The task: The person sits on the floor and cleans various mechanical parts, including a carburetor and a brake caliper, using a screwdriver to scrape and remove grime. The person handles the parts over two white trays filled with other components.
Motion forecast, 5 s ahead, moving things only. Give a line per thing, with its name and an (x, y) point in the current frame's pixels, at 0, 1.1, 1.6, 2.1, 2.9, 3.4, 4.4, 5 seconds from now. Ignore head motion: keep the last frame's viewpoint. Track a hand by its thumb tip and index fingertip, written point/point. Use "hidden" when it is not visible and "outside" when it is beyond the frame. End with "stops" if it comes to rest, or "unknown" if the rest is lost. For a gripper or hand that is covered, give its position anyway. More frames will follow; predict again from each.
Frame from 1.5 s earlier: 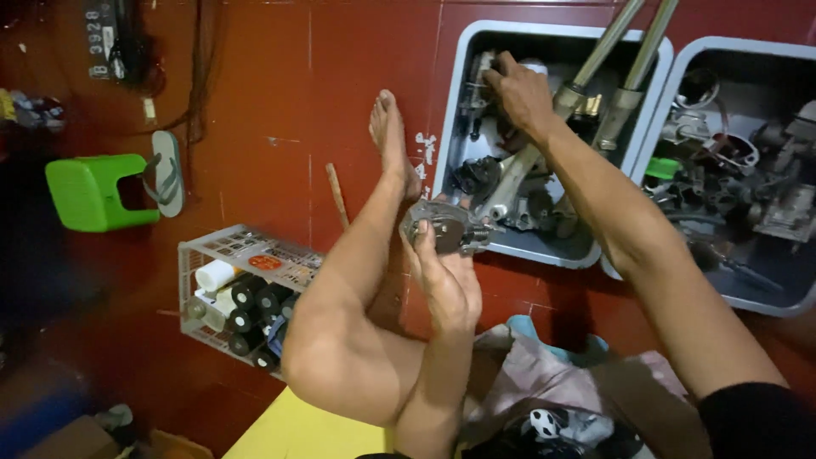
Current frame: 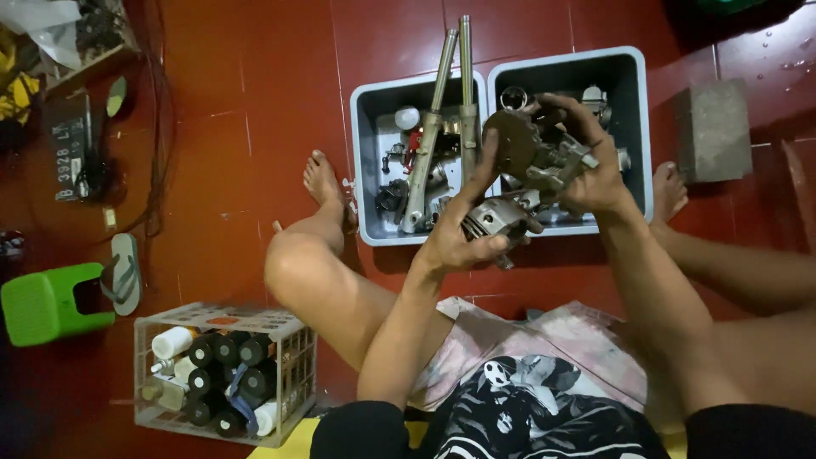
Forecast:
grey finned metal cylinder head: (498, 224) (477, 201) (472, 184) (464, 169) (466, 204) (473, 213) (445, 206) hidden
grimy metal engine part with round brown cover: (535, 147) (499, 139) (542, 131) (561, 129) (575, 138) (556, 138) (497, 161) (454, 151)
left hand: (503, 243)/(488, 143) (450, 181)/(452, 127) (441, 157)/(472, 161) (444, 153)/(444, 150) (465, 181)/(459, 188) (485, 197)/(461, 196) (456, 203)/(447, 192) (417, 155)/(448, 152)
right hand: (532, 191)/(543, 92) (542, 153)/(539, 114) (560, 156)/(548, 135) (552, 173)/(542, 154) (570, 156)/(568, 162) (545, 173)/(545, 171) (490, 211)/(485, 186) (503, 160)/(509, 149)

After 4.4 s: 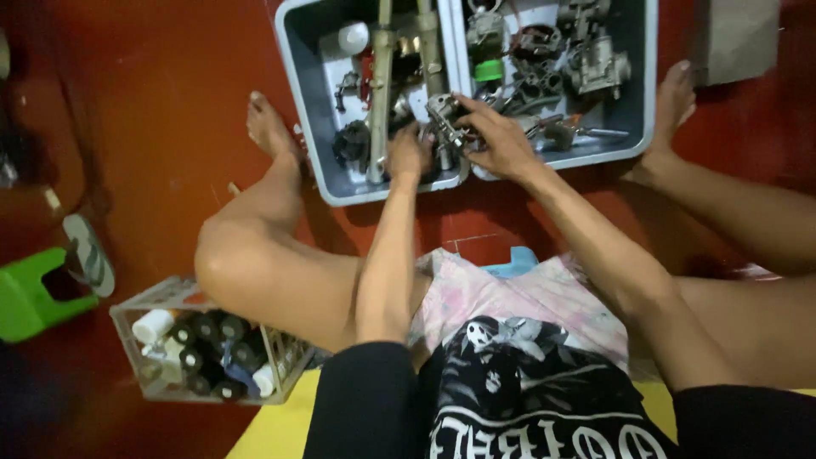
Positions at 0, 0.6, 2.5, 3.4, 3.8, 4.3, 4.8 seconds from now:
grimy metal engine part with round brown cover: (451, 122) (398, 114) (390, 102) (433, 106) (432, 104) (436, 110) (420, 102)
paintbrush with orange handle: (571, 122) (571, 122) (571, 122) (552, 102) outside (582, 172) (626, 66)
left hand: (430, 138)/(419, 125) (364, 100)/(405, 87) (341, 78)/(385, 50) (407, 99)/(412, 54) (411, 99)/(409, 55) (383, 115)/(420, 44) (415, 107)/(394, 56)
right hand: (464, 152)/(456, 124) (472, 95)/(479, 77) unknown

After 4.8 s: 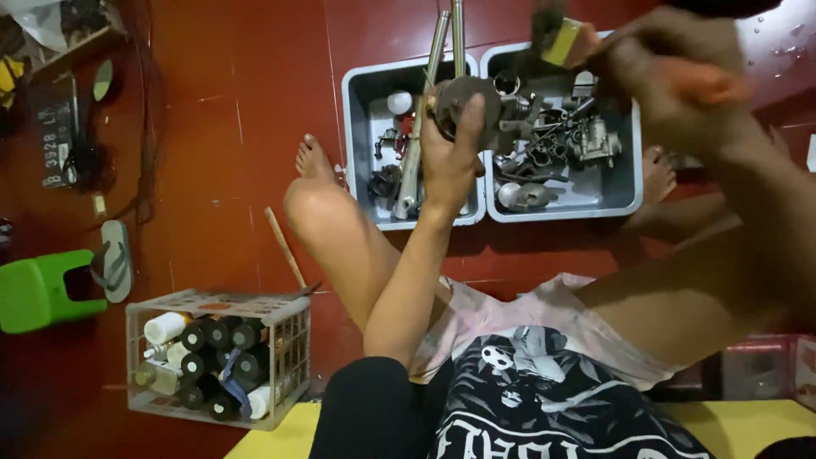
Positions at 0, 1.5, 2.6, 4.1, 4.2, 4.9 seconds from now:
grimy metal engine part with round brown cover: (477, 113) (494, 127) (489, 147) (475, 132) (487, 124) (501, 143)
paintbrush with orange handle: (625, 59) (674, 95) (631, 140) (598, 139) (605, 127) hidden
left hand: (479, 108)/(459, 87) (445, 135)/(469, 98) (446, 145)/(487, 128) (425, 126)/(477, 96) (416, 121)/(479, 96) (460, 136)/(485, 106)
right hand: (608, 61)/(603, 73) (552, 137)/(549, 102) (489, 191)/(504, 113) (508, 150)/(475, 107) (496, 154)/(466, 123) (531, 203)/(531, 115)

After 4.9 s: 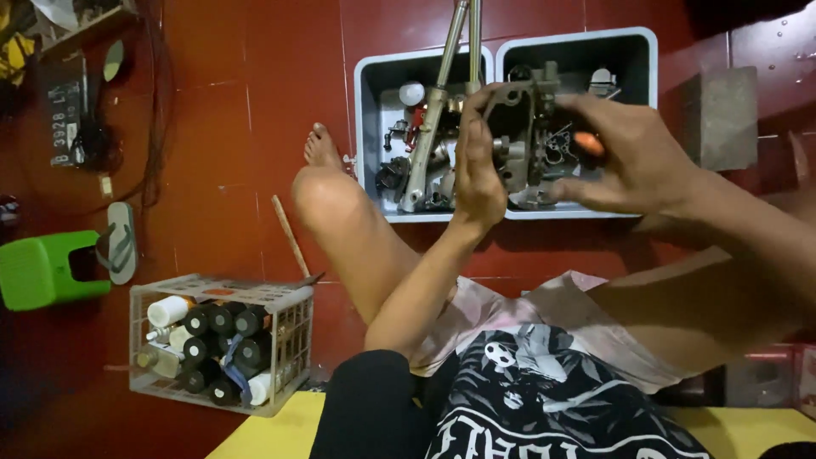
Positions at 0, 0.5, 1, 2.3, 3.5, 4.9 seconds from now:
grimy metal engine part with round brown cover: (520, 134) (504, 126) (507, 125) (509, 130) (509, 119) (494, 118)
paintbrush with orange handle: (594, 140) (562, 156) (559, 143) (553, 148) (553, 129) (639, 46)
left hand: (478, 125)/(504, 95) (464, 132)/(482, 89) (469, 135)/(488, 94) (462, 122)/(507, 71) (494, 111)/(502, 77) (462, 88)/(489, 78)
right hand: (548, 197)/(552, 106) (528, 168)/(521, 117) (533, 171)/(526, 128) (508, 195)/(551, 138) (522, 151)/(524, 142) (666, 79)/(611, 40)

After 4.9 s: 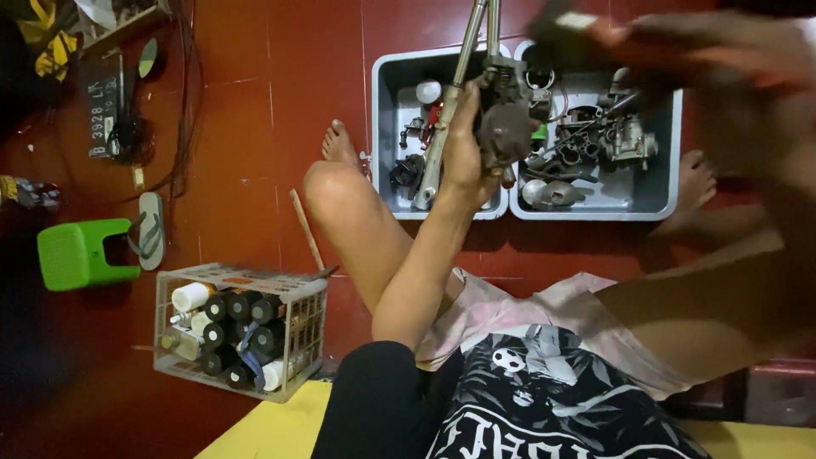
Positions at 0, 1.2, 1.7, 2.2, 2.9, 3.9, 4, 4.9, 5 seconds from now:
grimy metal engine part with round brown cover: (504, 117) (509, 132) (542, 151) (530, 188) (550, 172) (534, 161) (539, 154) (518, 133) (515, 131)
paintbrush with orange handle: (650, 46) (651, 98) (608, 107) (615, 132) (632, 119) (612, 128) (622, 116) (648, 108) (635, 112)
left hand: (471, 87)/(500, 78) (480, 92)/(510, 83) (565, 148)/(561, 113) (545, 154)/(571, 133) (559, 154)/(586, 143) (558, 158)/(555, 138) (558, 152)/(551, 130) (530, 113)/(522, 106) (525, 109)/(518, 103)
right hand: (676, 80)/(623, 40) (654, 94)/(628, 97) (563, 119)/(619, 135) (573, 136)/(573, 132) (584, 143)/(620, 146) (582, 146)/(595, 145) (597, 128)/(588, 125) (685, 103)/(645, 109) (654, 112)/(635, 112)

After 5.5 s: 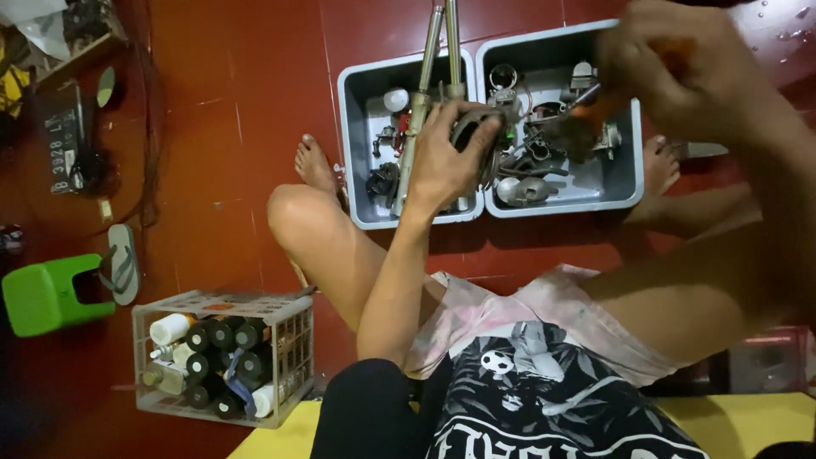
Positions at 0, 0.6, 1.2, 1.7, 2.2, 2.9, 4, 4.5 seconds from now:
grimy metal engine part with round brown cover: (478, 140) (497, 157) (500, 170) (501, 164) (503, 169) (497, 157) (499, 154) (493, 141)
paintbrush with orange handle: (618, 96) (565, 130) (583, 127) (575, 131) (570, 149) (572, 133) (576, 116) (615, 108)
left hand: (497, 122)/(483, 109) (528, 167)/(505, 133) (513, 160)/(524, 152) (518, 158)/(523, 138) (524, 172)/(522, 148) (519, 162)/(514, 134) (522, 154)/(507, 129) (519, 138)/(499, 118)
right hand: (608, 52)/(613, 83) (526, 140)/(566, 155) (539, 141)/(561, 151) (535, 138)/(572, 146) (531, 142)/(563, 154) (525, 141)/(561, 143) (542, 138)/(545, 125) (685, 96)/(600, 88)

